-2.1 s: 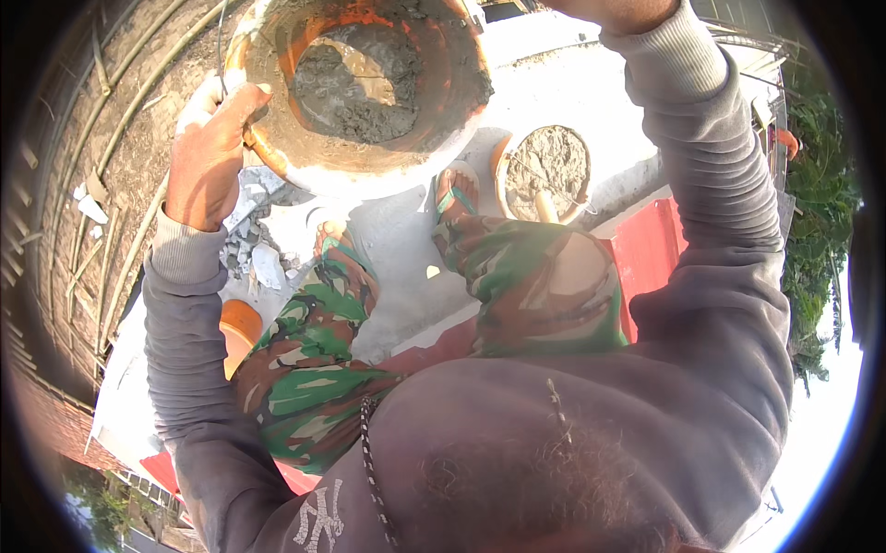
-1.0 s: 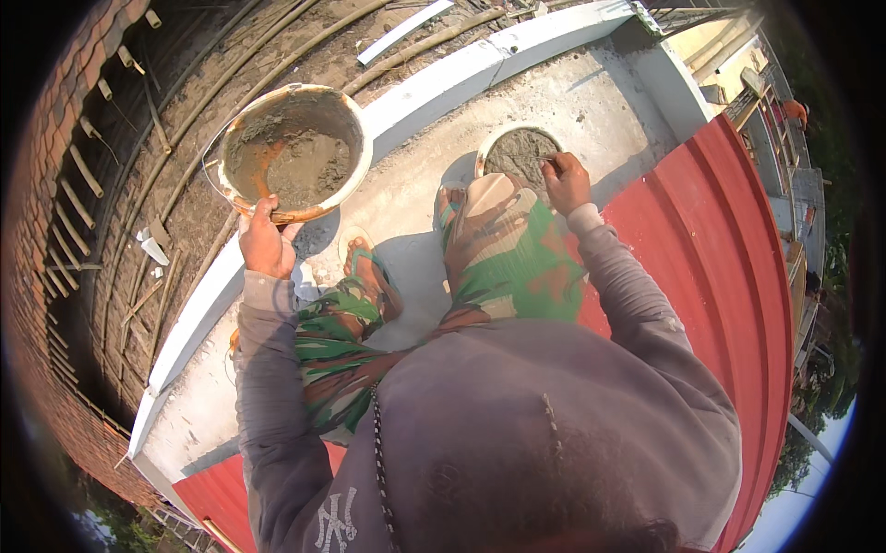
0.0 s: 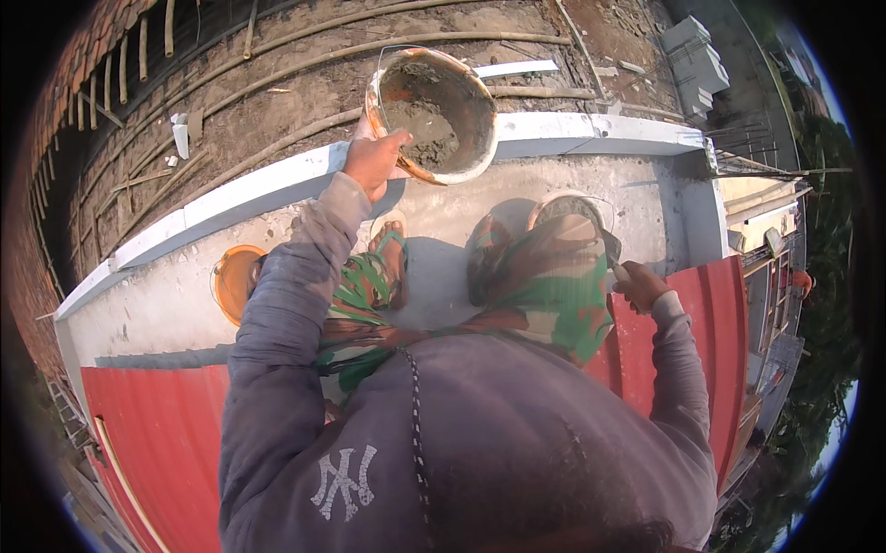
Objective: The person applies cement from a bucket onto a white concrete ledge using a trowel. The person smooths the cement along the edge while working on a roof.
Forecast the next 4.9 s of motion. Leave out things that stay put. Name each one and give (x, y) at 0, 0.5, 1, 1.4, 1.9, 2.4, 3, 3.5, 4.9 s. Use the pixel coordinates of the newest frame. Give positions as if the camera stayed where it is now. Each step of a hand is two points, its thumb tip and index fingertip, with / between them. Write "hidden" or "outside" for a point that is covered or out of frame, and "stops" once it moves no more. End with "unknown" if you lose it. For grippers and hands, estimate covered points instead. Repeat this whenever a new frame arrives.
cement-crusted orange bucket with wire handle: (432, 116) (438, 118) (449, 128) (441, 124) (431, 124) (437, 124) (437, 123) (440, 123) (430, 120)
trowel with wooden handle: (613, 259) (545, 110) (465, 112) (462, 145) (441, 162) (453, 153) (437, 139) (455, 133) (460, 121)
left hand: (407, 135)/(396, 115) (410, 130)/(399, 101) (416, 136)/(408, 97) (407, 132)/(402, 101) (387, 140)/(389, 135) (394, 132)/(398, 123) (396, 138)/(398, 108) (403, 134)/(401, 105) (393, 133)/(393, 112)
right hand: (619, 287)/(619, 282) (591, 162)/(578, 126) (494, 141)/(490, 123) (471, 160)/(485, 164) (447, 153)/(447, 167) (457, 158)/(458, 169) (462, 170)/(459, 156) (484, 165)/(476, 153) (473, 149)/(473, 138)

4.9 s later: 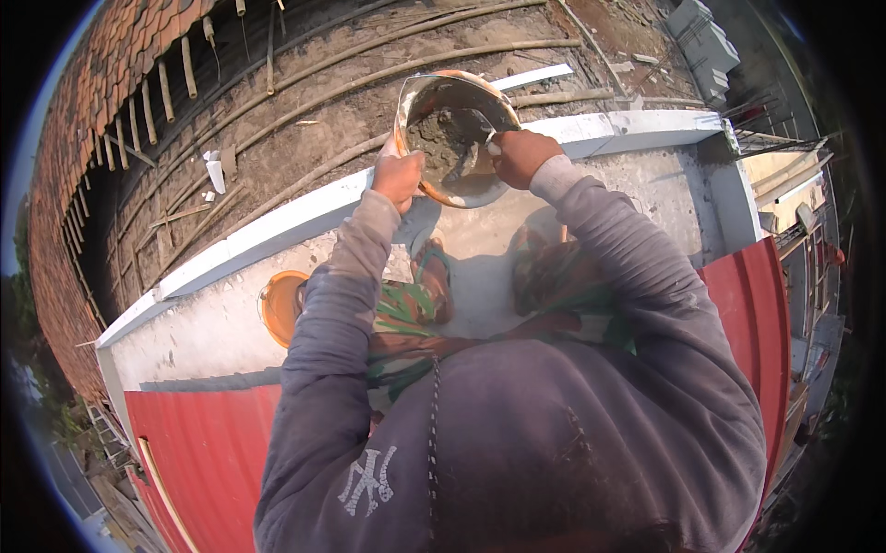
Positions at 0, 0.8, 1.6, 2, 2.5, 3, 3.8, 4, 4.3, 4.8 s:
trowel with wooden handle: (483, 137) (471, 161) (527, 128) (492, 158) (479, 138) (481, 124) (478, 163) (470, 168) (486, 131) (490, 162)
right hand: (499, 162)/(498, 152) (497, 181)/(493, 168) (552, 157)/(551, 138) (500, 154)/(516, 160) (494, 162)/(497, 152) (506, 151)/(496, 133) (510, 182)/(505, 171) (497, 187)/(489, 174) (520, 149)/(521, 142) (493, 156)/(507, 164)

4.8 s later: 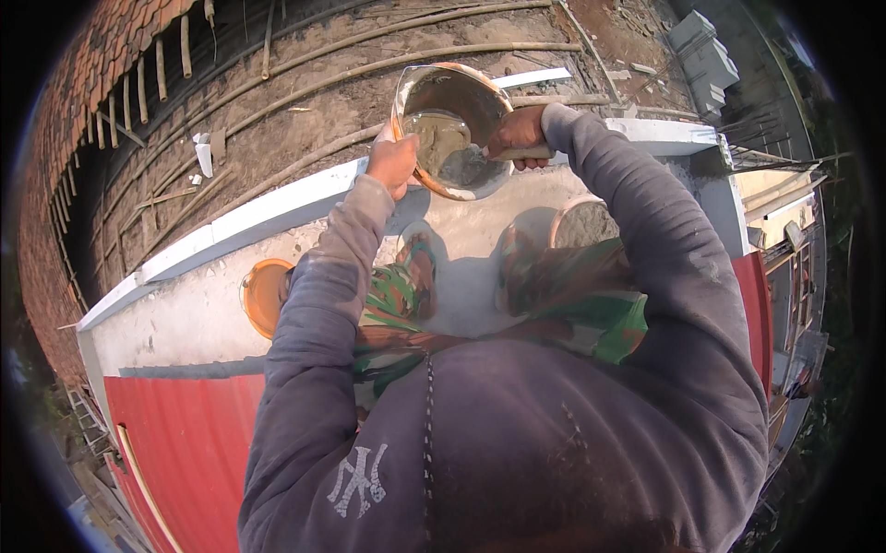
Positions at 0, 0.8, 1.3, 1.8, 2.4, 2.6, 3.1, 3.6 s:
cement-crusted orange bucket with wire handle: (453, 131) (451, 129) (461, 126) (471, 127) (469, 121) (463, 122) (466, 135) (477, 131)
trowel with wooden handle: (485, 159) (478, 124) (471, 156) (497, 115) (488, 121) (492, 134) (497, 127) (507, 160)
left hand: (414, 135)/(415, 122) (411, 136)/(416, 130) (426, 134)/(422, 116) (441, 130)/(431, 96) (437, 128)/(427, 100) (430, 132)/(421, 106) (430, 140)/(425, 112) (441, 136)/(439, 109)
right hand: (489, 153)/(502, 162) (496, 146)/(495, 134) (489, 169)/(487, 156) (519, 123)/(515, 112) (504, 132)/(492, 112) (509, 148)/(506, 137) (524, 146)/(525, 133) (520, 163)/(528, 175)

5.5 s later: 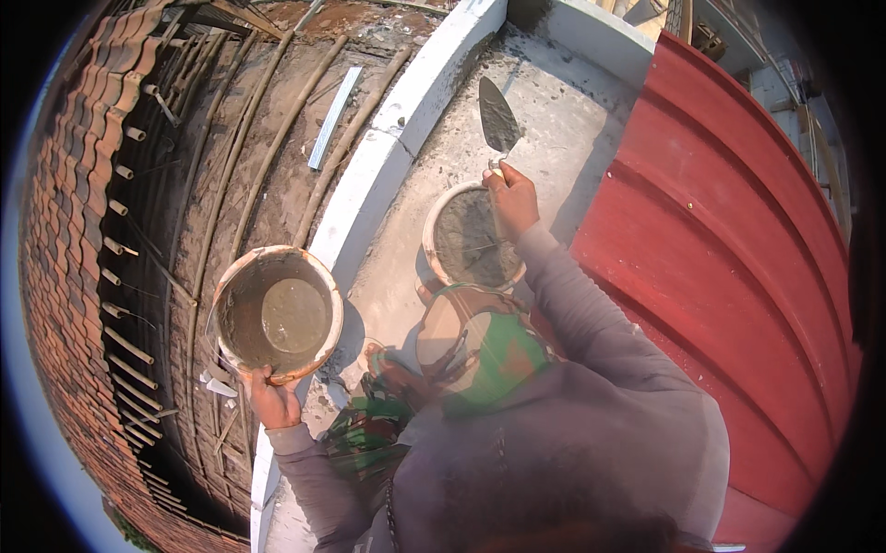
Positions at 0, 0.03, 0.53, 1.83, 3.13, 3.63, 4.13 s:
cement-crusted orange bucket with wire handle: (278, 314) (280, 311) (292, 272) (284, 274) (287, 266) (277, 311) (291, 273)
trowel with wooden handle: (498, 140) (497, 143) (317, 217) (484, 112) (425, 181) (575, 74) (402, 173)
left hand: (267, 370)/(252, 350) (267, 365)/(253, 346) (289, 314)/(263, 294) (280, 319)/(282, 308) (280, 320)/(269, 306) (272, 363)/(270, 362) (290, 328)/(268, 311)
right hand: (485, 179)/(496, 167) (485, 181)/(494, 168) (341, 220)/(356, 204) (494, 129)/(505, 122) (458, 184)/(442, 196) (531, 85)/(545, 86) (430, 217)/(429, 194)

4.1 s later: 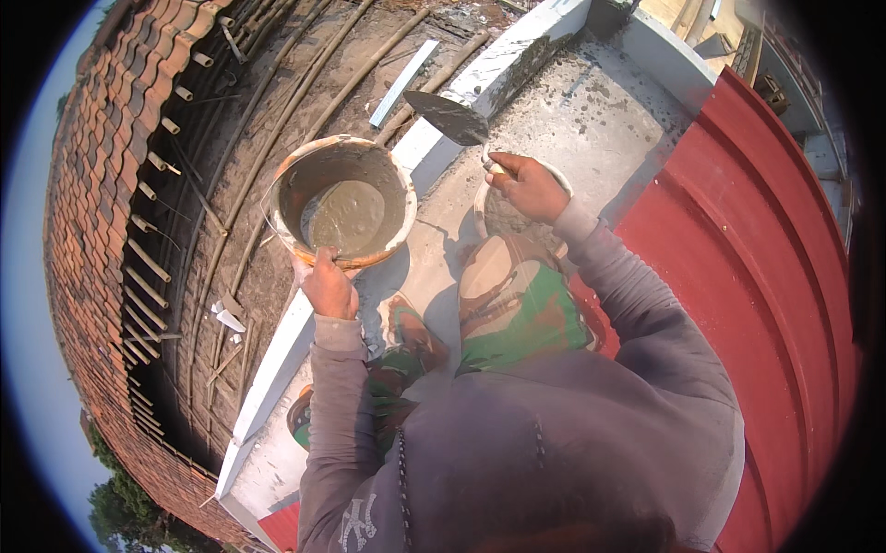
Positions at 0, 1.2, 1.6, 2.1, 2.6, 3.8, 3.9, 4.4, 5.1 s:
cement-crusted orange bucket with wire handle: (343, 202) (318, 234) (324, 232) (393, 166) (377, 173) (349, 199) (361, 188) (374, 167) (317, 231)
trowel with wooden handle: (468, 133) (585, 124) (495, 124) (417, 138) (434, 176) (457, 144) (432, 152) (443, 175) (553, 106)
left hand: (331, 252)/(311, 235) (307, 281)/(282, 264) (313, 281)/(293, 267) (373, 213)/(339, 185) (361, 219)/(328, 195) (343, 244)/(308, 224) (359, 234)/(321, 207) (358, 214)/(330, 190) (308, 281)/(286, 267)
right hand: (487, 177)/(488, 159) (573, 146)/(573, 139) (481, 167)/(491, 153) (455, 161)/(458, 153) (462, 178)/(459, 190) (493, 178)/(492, 161) (467, 171)/(471, 153) (476, 173)/(469, 186) (537, 126)/(551, 121)

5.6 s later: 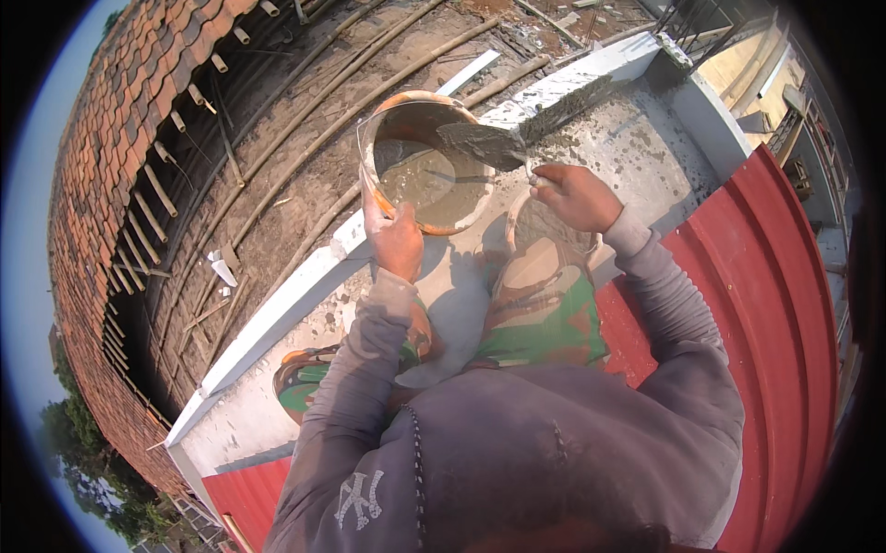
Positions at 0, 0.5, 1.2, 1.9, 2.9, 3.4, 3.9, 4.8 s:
cement-crusted orange bucket with wire handle: (428, 163) (457, 142) (363, 185) (436, 143) (389, 147) (314, 181) (459, 127) (425, 126)
trowel with wooden handle: (507, 155) (498, 164) (700, 122) (543, 149) (656, 125) (641, 93) (553, 135) (602, 125)
left hand: (402, 208)/(371, 178) (425, 183)/(403, 149) (335, 234)/(319, 210) (410, 186)/(380, 153) (355, 192)/(345, 170) (297, 218)/(289, 204) (431, 169)/(403, 136) (395, 165)/(378, 146)
right hand: (535, 188)/(538, 172) (528, 179)/(520, 189) (671, 116)/(672, 119) (563, 189)/(566, 172) (661, 142)/(647, 136) (633, 98)/(640, 100) (578, 173)/(579, 156) (625, 149)/(606, 145)

